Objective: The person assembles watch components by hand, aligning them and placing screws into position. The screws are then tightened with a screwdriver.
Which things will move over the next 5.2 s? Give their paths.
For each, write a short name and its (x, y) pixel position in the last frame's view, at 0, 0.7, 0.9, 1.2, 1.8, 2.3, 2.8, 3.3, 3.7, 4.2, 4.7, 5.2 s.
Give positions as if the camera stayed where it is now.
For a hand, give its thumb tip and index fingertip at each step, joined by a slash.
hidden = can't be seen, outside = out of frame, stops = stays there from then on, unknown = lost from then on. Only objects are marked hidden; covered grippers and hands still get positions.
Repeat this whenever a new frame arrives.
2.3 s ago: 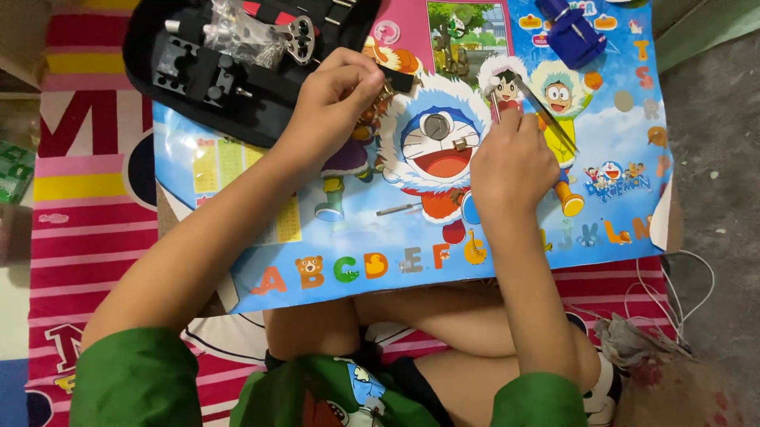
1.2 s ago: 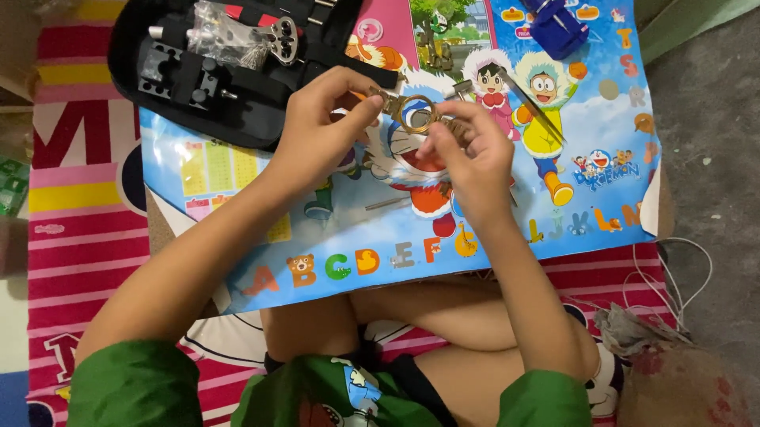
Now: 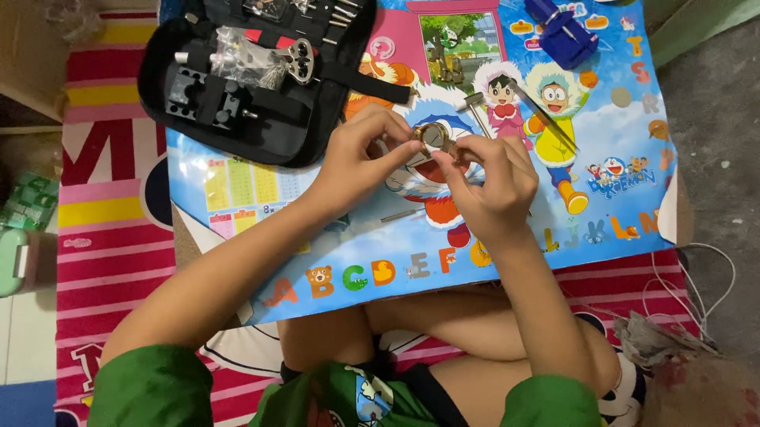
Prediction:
gold wristwatch with metal band: (433, 136) (484, 162) (500, 170) (487, 175) (475, 171) (474, 167) (465, 167) (456, 175) (451, 177) (436, 180) (420, 175) (392, 153)
left hand: (418, 145)/(412, 144) (412, 140)/(404, 146) (418, 145)/(419, 140) (422, 172)/(430, 128) (429, 164)/(407, 129) (429, 163)/(413, 126) (450, 192)/(442, 177) (452, 184)/(422, 176) (438, 189)/(442, 166) (438, 183)/(426, 176) (441, 171)/(415, 190) (427, 156)/(427, 165)
right hand: (436, 146)/(457, 141) (539, 155)/(530, 148) (542, 148)/(528, 154) (542, 161)/(535, 160) (513, 144)/(507, 145) (511, 133)/(508, 133) (487, 144)/(490, 142) (458, 181)/(448, 162) (464, 178)/(457, 157) (441, 189)/(439, 167) (454, 211)/(460, 183) (461, 208)/(456, 198)

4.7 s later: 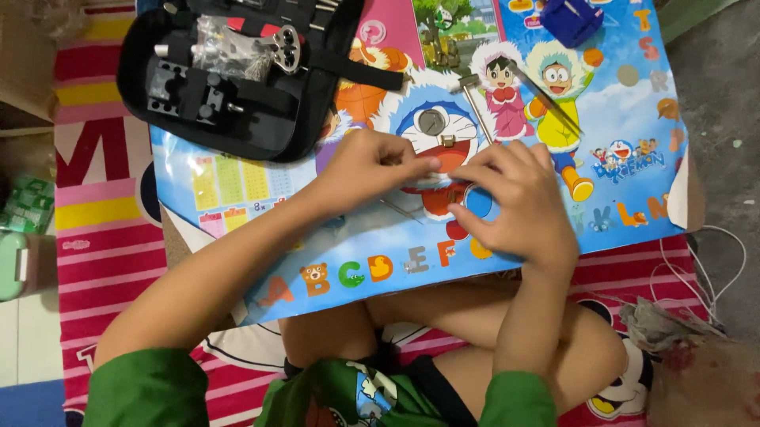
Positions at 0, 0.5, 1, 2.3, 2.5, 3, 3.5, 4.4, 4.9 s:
gold wristwatch with metal band: (410, 170) (378, 147) (369, 125) (398, 121) (398, 121) (405, 123) stops
small watch band link: hidden hidden (446, 149) (445, 90) (443, 94) (424, 115) (432, 111) (458, 90) (454, 90)
left hand: (431, 165)/(405, 186) (416, 150)/(416, 159) (366, 88)/(381, 92) (397, 125)/(410, 129) (398, 123)/(411, 129) (403, 130)/(413, 137) stops
right hand: (447, 207)/(453, 177) (455, 203)/(449, 193) (452, 163)/(464, 156) (450, 85)/(447, 93) (448, 90)/(442, 95) (437, 113)/(433, 121) (441, 104)/(436, 96) (463, 96)/(442, 83) (463, 89)/(442, 85)

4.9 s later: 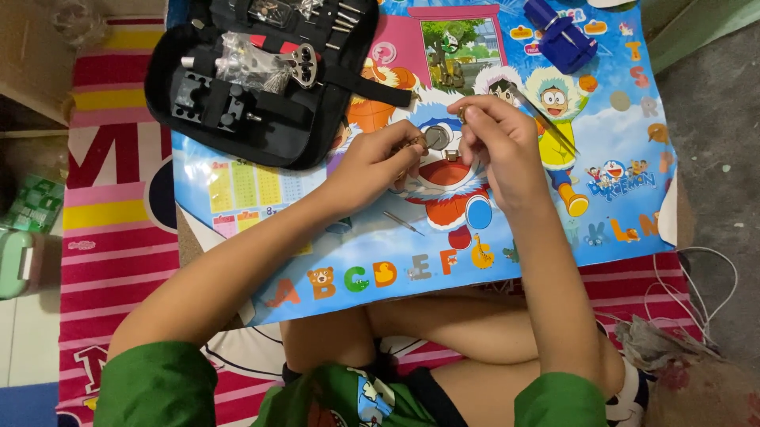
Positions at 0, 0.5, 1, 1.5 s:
small watch band link: (463, 111) (446, 123) (430, 133) (429, 135)
right hand: (472, 111)/(452, 106) (463, 112)/(449, 103) (440, 132)/(434, 125) (435, 141)/(433, 134)

